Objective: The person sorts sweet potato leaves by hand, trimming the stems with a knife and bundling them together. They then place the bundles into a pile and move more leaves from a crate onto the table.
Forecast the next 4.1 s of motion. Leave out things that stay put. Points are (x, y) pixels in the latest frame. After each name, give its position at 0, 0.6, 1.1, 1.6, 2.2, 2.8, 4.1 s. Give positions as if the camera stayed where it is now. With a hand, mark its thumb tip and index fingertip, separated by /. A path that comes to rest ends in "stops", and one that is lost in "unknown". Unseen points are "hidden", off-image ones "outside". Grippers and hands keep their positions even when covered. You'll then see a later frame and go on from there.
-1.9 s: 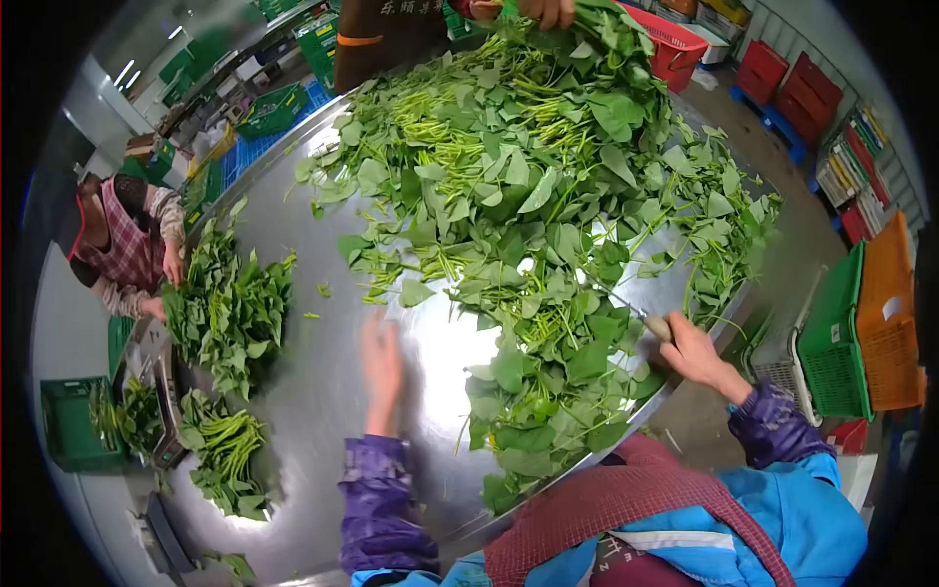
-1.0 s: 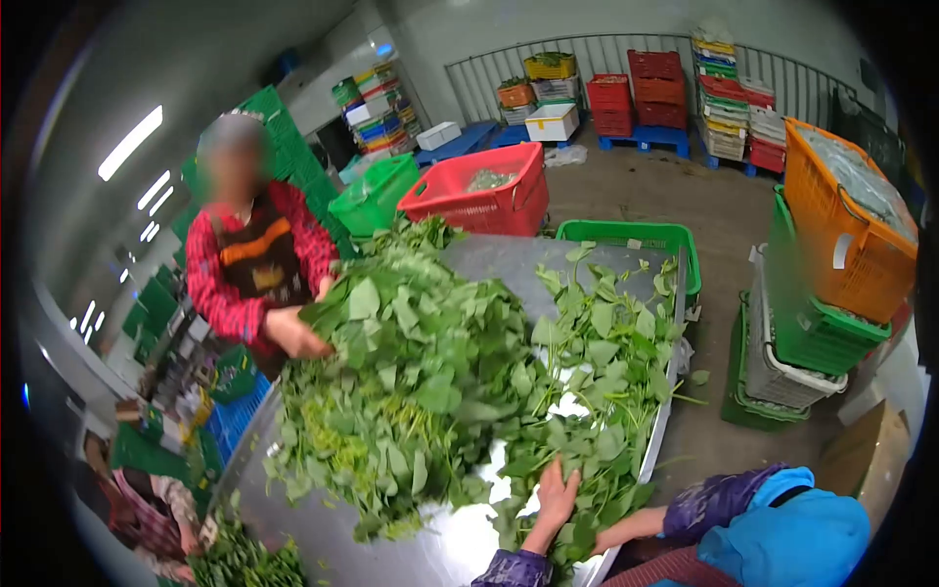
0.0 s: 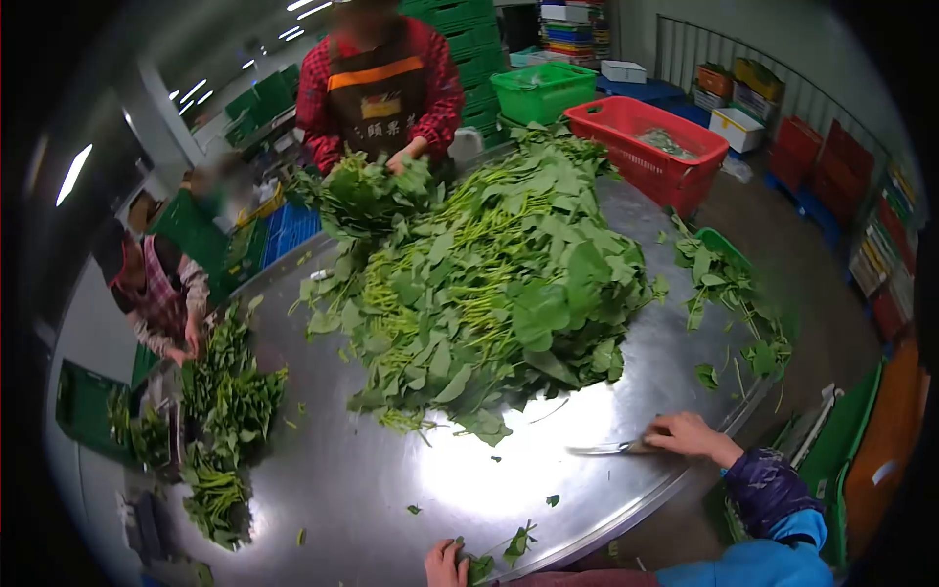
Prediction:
knife with wooden handle: (619, 448) (571, 494) (571, 494) (571, 494) (571, 494) hidden (699, 385)
bunch of sweet potato leaves: (558, 311) (517, 314) (532, 326) (604, 315) (689, 432) (751, 351) (649, 369)
left hand: (463, 560)/(457, 544) (468, 561)/(460, 542) (460, 557)/(458, 544) (464, 538)/(465, 530) (660, 459)/(659, 423) (706, 402)/(680, 375) (622, 345)/(621, 336)
right hand: (650, 441)/(656, 432) (534, 338)/(501, 273) (548, 348)/(522, 304) (630, 357)/(639, 291) (704, 455)/(730, 402) (746, 382)/(791, 325) (728, 365)/(724, 349)

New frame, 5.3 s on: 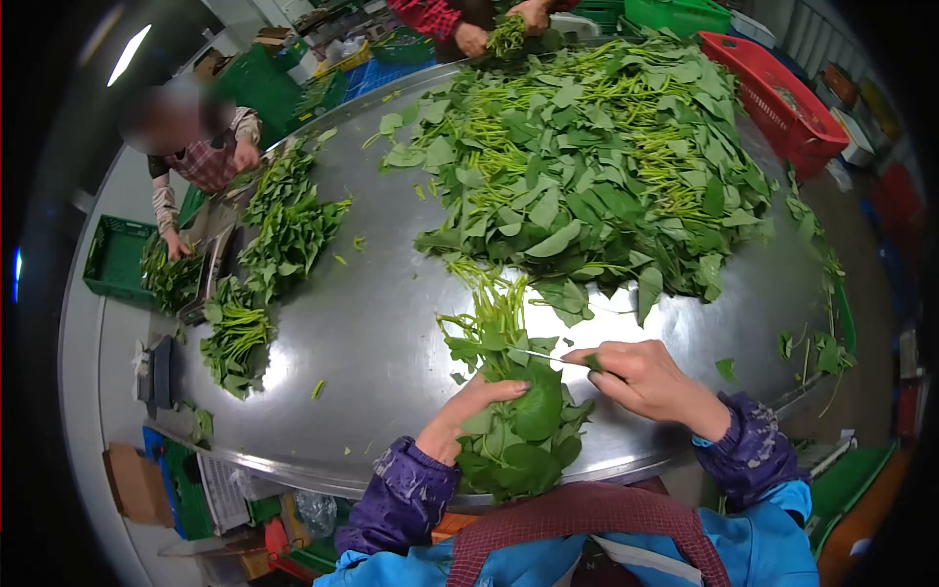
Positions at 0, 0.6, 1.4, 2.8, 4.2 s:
knife with wooden handle: (569, 361) (607, 353) (656, 358) stops
bunch of sweet potato leaves: (514, 396) (553, 419) (542, 381) (520, 352) (496, 371)
left hand: (522, 383)/(531, 366) (578, 415)/(576, 392) (566, 344)/(558, 323) (472, 386)/(461, 334) (420, 399)/(443, 360)
right hand: (596, 378)/(595, 366) (627, 365)/(626, 361) (593, 431)/(625, 331) (569, 444)/(572, 410) (569, 388)/(575, 361)

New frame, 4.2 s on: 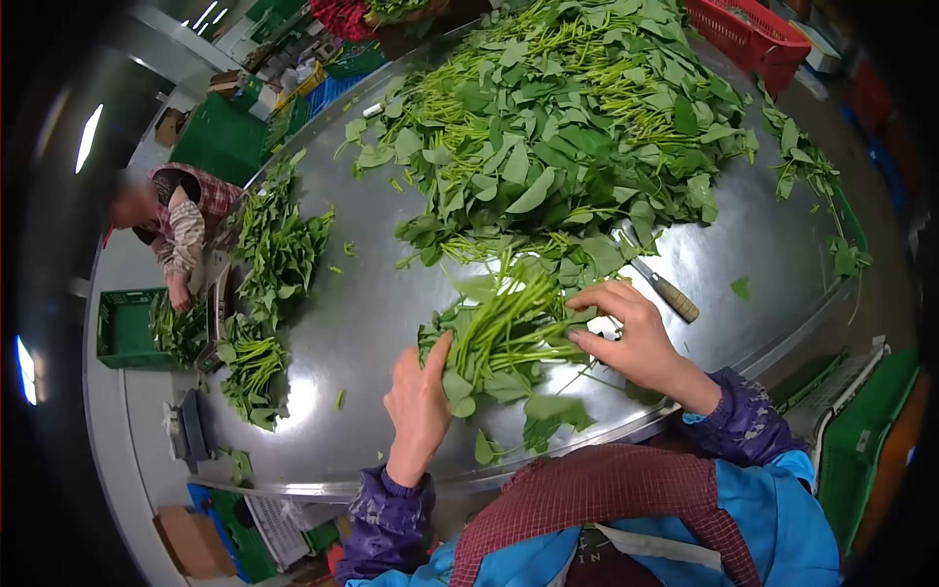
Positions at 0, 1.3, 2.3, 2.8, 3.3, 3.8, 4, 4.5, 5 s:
bunch of sweet potato leaves: (499, 335) (528, 364) (510, 369) (511, 363) (482, 358) (460, 349) (470, 351) (472, 351) (457, 361)
sprig of broad leaves: hidden hidden hidden hidden hidden (608, 350) (638, 323) (613, 308) hidden
left hand: (432, 382)/(445, 336) (453, 389)/(481, 342) (470, 404)/(447, 355) (474, 402)/(449, 354) (470, 401)/(441, 356) (449, 390)/(414, 354) (455, 390)/(422, 349) (460, 393)/(433, 353) (453, 405)/(427, 361)
right hand: (577, 335)/(576, 304) (610, 258)/(614, 207) (639, 264)/(626, 255) (632, 246)/(622, 243) (620, 257)/(606, 248) (624, 334)/(622, 337) (640, 318)/(639, 317) (556, 375)/(553, 322) (628, 321)/(623, 286)

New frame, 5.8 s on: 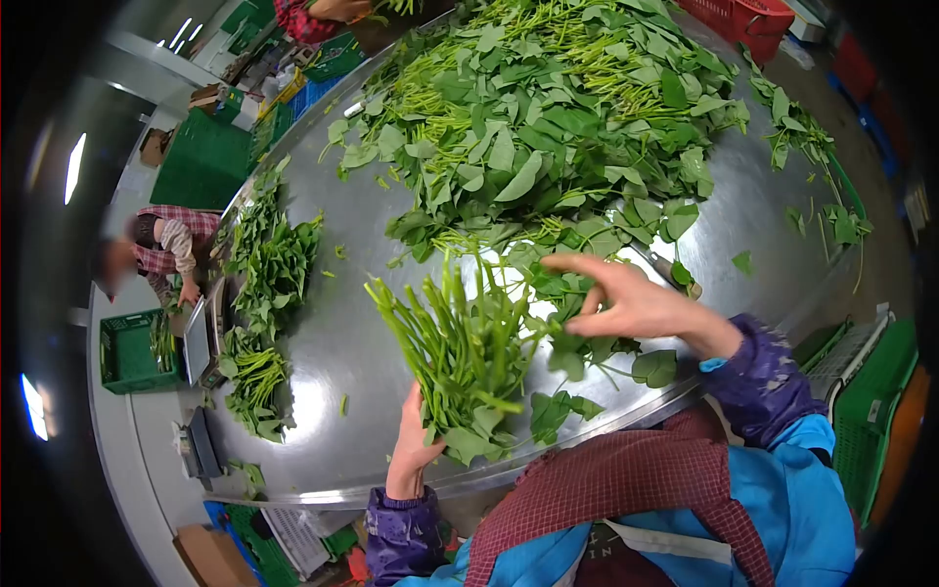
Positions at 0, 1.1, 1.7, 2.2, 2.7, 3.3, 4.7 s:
bunch of sweet potato leaves: (462, 364) (512, 385) (511, 381) (517, 387) (503, 384) (513, 393) (557, 359)
single green leaf: hidden hidden hidden hidden (680, 231) (731, 207) (731, 207)
left hand: (458, 411)/(442, 369) (501, 438)/(480, 373) (506, 431)/(486, 374) (513, 435)/(497, 381) (482, 443)/(474, 381) (505, 438)/(494, 378) (531, 426)/(512, 361)
right hand: (572, 318)/(561, 289) (578, 358)/(572, 354) (549, 384)/(538, 367) (537, 388)/(532, 368) (665, 226)/(658, 220) (533, 396)/(542, 353) (529, 314)/(517, 263)

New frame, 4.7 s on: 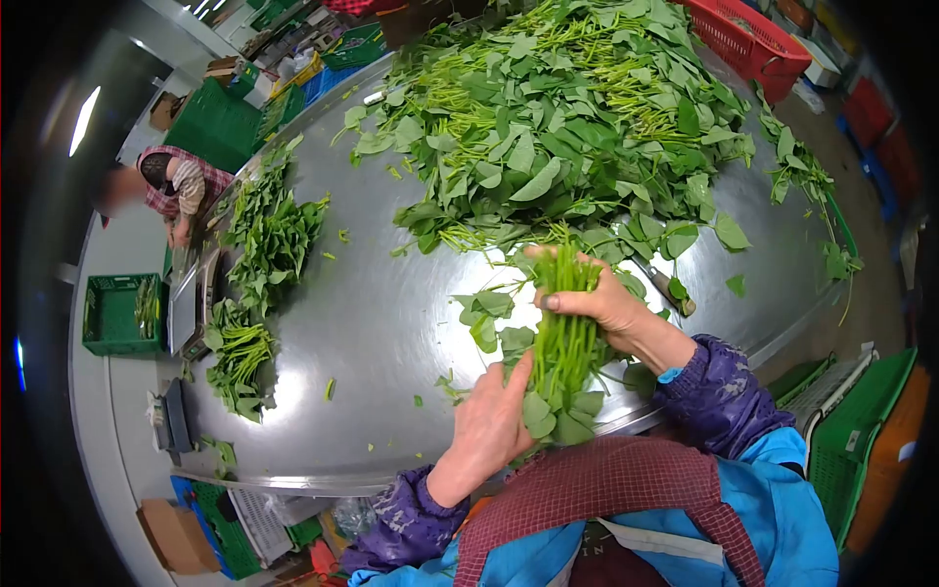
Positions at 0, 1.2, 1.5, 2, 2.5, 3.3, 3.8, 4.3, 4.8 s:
bunch of sweet potato leaves: (562, 352) (489, 344) (504, 360) (503, 351) (531, 353) (523, 352) (489, 366) (486, 363) (489, 370)
left hand: (527, 420)/(516, 352) (475, 371)/(517, 358) (502, 383)/(541, 369) (536, 414)/(537, 392) (521, 398)/(544, 385) (544, 395)/(547, 379) (531, 402)/(543, 381) stops
right hand: (544, 303)/(532, 256) (540, 415)/(512, 420) (582, 409)/(563, 381) (567, 409)/(578, 394) (582, 387)/(583, 405) (568, 397)/(569, 372) (563, 412)/(560, 395) (554, 408)/(561, 398) (557, 406)/(570, 404)

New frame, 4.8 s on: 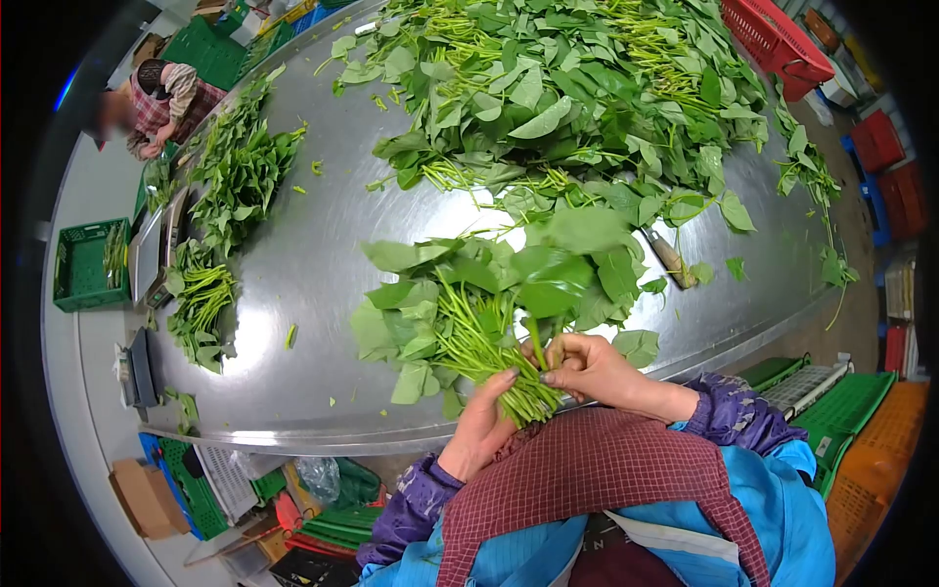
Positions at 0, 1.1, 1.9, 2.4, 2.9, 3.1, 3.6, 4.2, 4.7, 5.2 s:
bunch of sweet potato leaves: (469, 326) (467, 319) (466, 317) (465, 314) (522, 314) (521, 314) (518, 304) (493, 304) (514, 301) (494, 283)
single green leaf: hidden (589, 301) (567, 297) (731, 192) (684, 268) stops
left hand: (510, 369)/(527, 349) (521, 368)/(531, 350) (525, 366)/(527, 346) (520, 360)/(531, 355) (512, 371)/(527, 352) (509, 368)/(530, 351) (555, 384)/(557, 356) (564, 384)/(555, 354) (522, 356)/(544, 351) (538, 360)/(532, 330)
right hand: (544, 373)/(558, 372) (528, 346)/(532, 336) (542, 361)/(552, 354) (714, 260)/(675, 239) (570, 313)/(547, 322) (574, 303)/(542, 318) (550, 352)/(559, 365) (554, 309)/(562, 310) (552, 377)/(553, 375) (634, 361)/(629, 341)

